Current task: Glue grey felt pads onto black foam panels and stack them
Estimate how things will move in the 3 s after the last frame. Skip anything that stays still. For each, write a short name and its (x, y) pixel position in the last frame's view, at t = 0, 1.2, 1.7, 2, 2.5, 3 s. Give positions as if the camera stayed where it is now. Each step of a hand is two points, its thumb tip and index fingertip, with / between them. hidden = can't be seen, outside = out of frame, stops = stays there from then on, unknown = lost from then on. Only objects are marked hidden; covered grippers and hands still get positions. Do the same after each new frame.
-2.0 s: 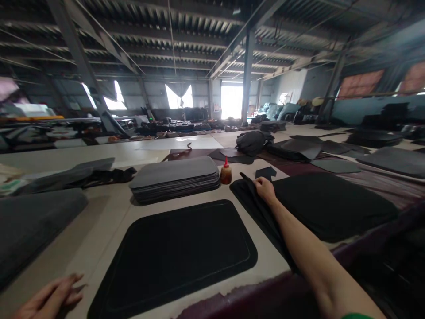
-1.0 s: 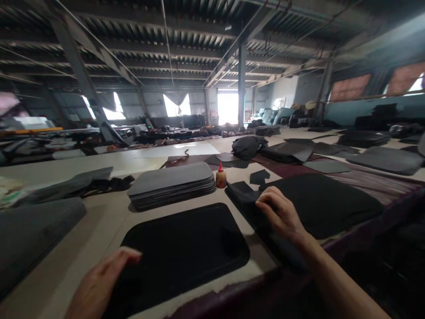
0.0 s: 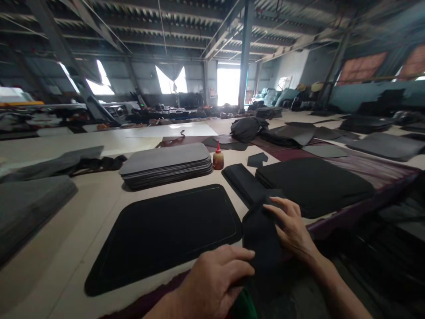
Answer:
long black fabric strip: (262, 237) (161, 242) (164, 250) (165, 250) (169, 252) (171, 250)
left hand: (244, 283)/(258, 275) (84, 263)/(79, 251) unknown
right hand: (275, 219)/(265, 205) (234, 207)/(240, 211) (234, 217)/(241, 221) (234, 218)/(242, 225) (235, 220)/(240, 224) (236, 222)/(239, 221)

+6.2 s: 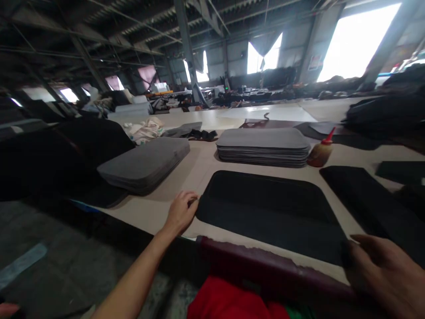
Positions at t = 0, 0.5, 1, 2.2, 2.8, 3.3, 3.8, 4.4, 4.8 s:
glue bottle with red nozzle: (321, 152) (321, 152) (321, 152) (321, 152) (300, 167) (275, 185) (233, 208) (222, 210) (217, 208)
left hand: (198, 201)/(200, 199) (257, 257)/(259, 220) (221, 239)/(226, 210) unknown
right hand: (351, 242)/(350, 240) (255, 247)/(259, 219) (288, 258)/(307, 231) (322, 157)/(338, 150) unknown

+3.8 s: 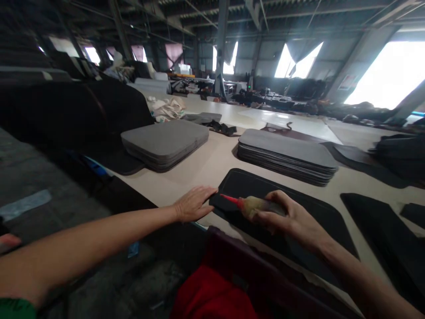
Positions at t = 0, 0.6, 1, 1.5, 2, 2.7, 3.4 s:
glue bottle with red nozzle: (256, 208) (244, 207) (238, 204) (236, 199) (234, 199) (255, 205) (353, 259)
right hand: (259, 212)/(264, 204) (246, 205)/(249, 201) (242, 197)/(241, 194) (236, 189)/(235, 189) (234, 187)/(233, 189) (255, 191)/(253, 195) (370, 253)/(347, 248)

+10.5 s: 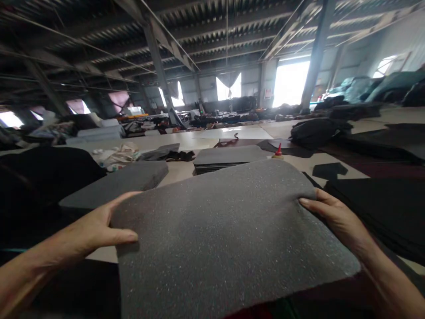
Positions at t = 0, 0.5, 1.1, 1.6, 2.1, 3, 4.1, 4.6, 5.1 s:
speckled grey felt pad: (222, 235) (217, 235) (218, 239) (225, 229) (226, 212) (230, 214) (238, 215) (241, 215) (242, 217)
left hand: (136, 233)/(147, 197) (133, 263)/(151, 241) (149, 239)/(158, 235) (162, 221)/(160, 216) (181, 209)/(178, 207) (190, 209)/(186, 209) (189, 209)/(189, 211) (189, 207)/(189, 210) (191, 210)/(189, 209)
right hand: (300, 200)/(296, 191) (275, 196)/(272, 187) (276, 198)/(273, 199) (287, 198)/(288, 202) (287, 202)/(284, 197) (286, 205)/(287, 205) (285, 207)/(289, 208) (286, 210)/(288, 217) (287, 211)/(289, 220)

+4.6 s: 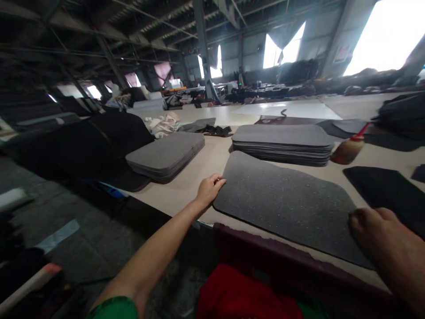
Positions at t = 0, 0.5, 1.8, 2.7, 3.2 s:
speckled grey felt pad: (282, 202) (283, 205) (269, 203) stops
left hand: (224, 181)/(224, 184) (226, 184)/(223, 183) (257, 196)/(254, 181) stops
right hand: (353, 213)/(351, 221) (354, 214)/(353, 226) (322, 223)/(333, 205) (272, 184)/(272, 174) (269, 181)/(273, 171)

